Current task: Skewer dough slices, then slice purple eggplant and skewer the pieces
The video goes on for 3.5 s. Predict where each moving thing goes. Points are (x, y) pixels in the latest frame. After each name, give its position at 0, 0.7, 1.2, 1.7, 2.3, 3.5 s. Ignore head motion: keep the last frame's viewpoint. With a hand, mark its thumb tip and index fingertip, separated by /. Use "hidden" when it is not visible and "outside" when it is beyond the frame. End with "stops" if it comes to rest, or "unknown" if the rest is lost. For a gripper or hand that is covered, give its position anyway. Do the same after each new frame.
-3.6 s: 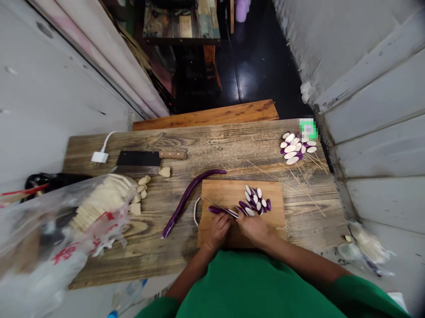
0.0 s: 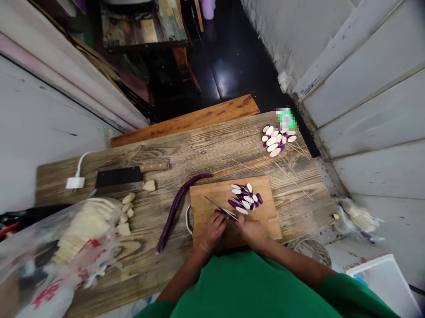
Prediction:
kitchen knife with narrow steel blade: (222, 208) (238, 225) (237, 226) (243, 217) (249, 205) (249, 216)
long purple eggplant: (222, 213) (221, 214) (220, 214) (213, 208) (224, 215) hidden
long curved purple eggplant: (175, 204) (175, 204) (175, 204) (175, 204) (175, 204) (194, 228)
left hand: (224, 225)/(230, 220) (218, 225)/(224, 219) (216, 225)/(222, 222) (218, 225)/(224, 221) (222, 217)/(224, 211) (205, 228)/(210, 217)
right hand: (242, 222)/(242, 219) (261, 242)/(255, 238) (265, 241)/(257, 239) unknown

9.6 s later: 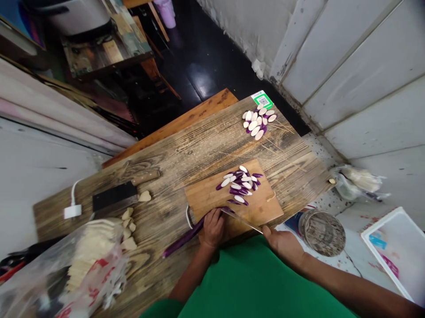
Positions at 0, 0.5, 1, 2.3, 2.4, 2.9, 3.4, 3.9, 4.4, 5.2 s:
kitchen knife with narrow steel blade: (244, 221) (244, 216) (219, 202) (249, 213) (249, 211) (217, 198) (240, 209) (246, 216) (236, 207) (237, 211)
long curved purple eggplant: (194, 231) (194, 229) (193, 230) (202, 225) (202, 225) (199, 226) (199, 225) (199, 224) stops
left hand: (221, 218)/(226, 214) (221, 218)/(227, 212) (223, 218)/(228, 213) (229, 218)/(234, 211) (229, 218)/(234, 211) (230, 218)/(235, 213) (226, 216)/(229, 211) (226, 219)/(229, 218) (227, 218)/(231, 212) (220, 223)/(224, 217)
right hand: (267, 239)/(265, 237) (265, 228)/(265, 227) (235, 210)/(237, 205) (274, 223)/(272, 223) (271, 222)/(271, 219) (236, 206)/(239, 204) (258, 215)/(250, 207) (274, 222)/(271, 224) (254, 213)/(254, 211) (261, 214)/(252, 208)

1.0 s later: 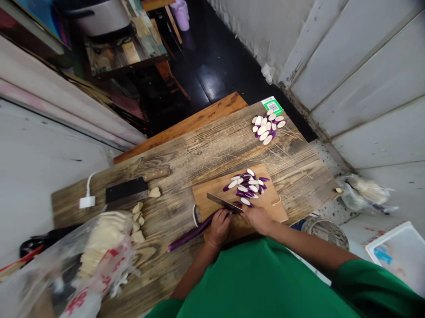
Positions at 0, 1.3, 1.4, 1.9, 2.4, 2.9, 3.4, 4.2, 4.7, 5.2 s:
kitchen knife with narrow steel blade: (225, 203) (254, 216) (254, 214) (224, 199) (245, 211) (251, 219) (242, 209) (243, 213) (246, 221) (241, 222)
long curved purple eggplant: (199, 229) (208, 225) (208, 225) (205, 225) (205, 224) (206, 223) (205, 223) (207, 221) (204, 223) (203, 223)
left hand: (229, 219)/(234, 214) (234, 219)/(240, 213) (234, 219)/(239, 213) (235, 220)/(241, 215) (232, 218)/(235, 213) (231, 221)/(234, 220) (233, 219)/(237, 214) (226, 224)/(230, 218) (226, 228)/(230, 224) (227, 228)/(231, 224)
right hand: (241, 212)/(242, 208) (279, 227)/(277, 228) (276, 226)/(275, 223) (242, 208)/(245, 207) (263, 219)/(256, 210) (279, 226)/(276, 228) (259, 216)/(259, 214) (267, 218)/(257, 211) (272, 228)/(269, 230) (268, 225)/(264, 224)

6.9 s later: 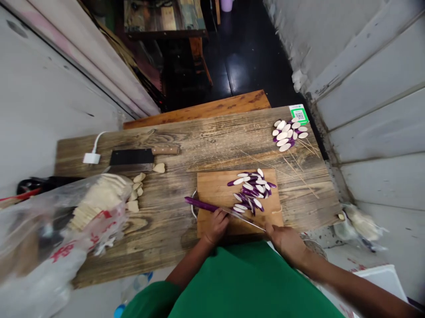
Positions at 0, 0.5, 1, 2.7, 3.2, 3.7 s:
kitchen knife with narrow steel blade: (246, 220) (248, 220) (221, 206) hidden (230, 198) (246, 208)
long curved purple eggplant: (209, 208) (211, 206) (208, 205) (205, 205) (220, 199) (223, 202)
left hand: (229, 218)/(234, 216) (227, 221)/(233, 216) (228, 220)/(234, 213) (221, 220)/(227, 215) (222, 212)/(229, 206) (226, 213)/(234, 208)
right hand: (275, 233)/(270, 233) (278, 231)/(271, 231) (243, 214)/(244, 213) unknown

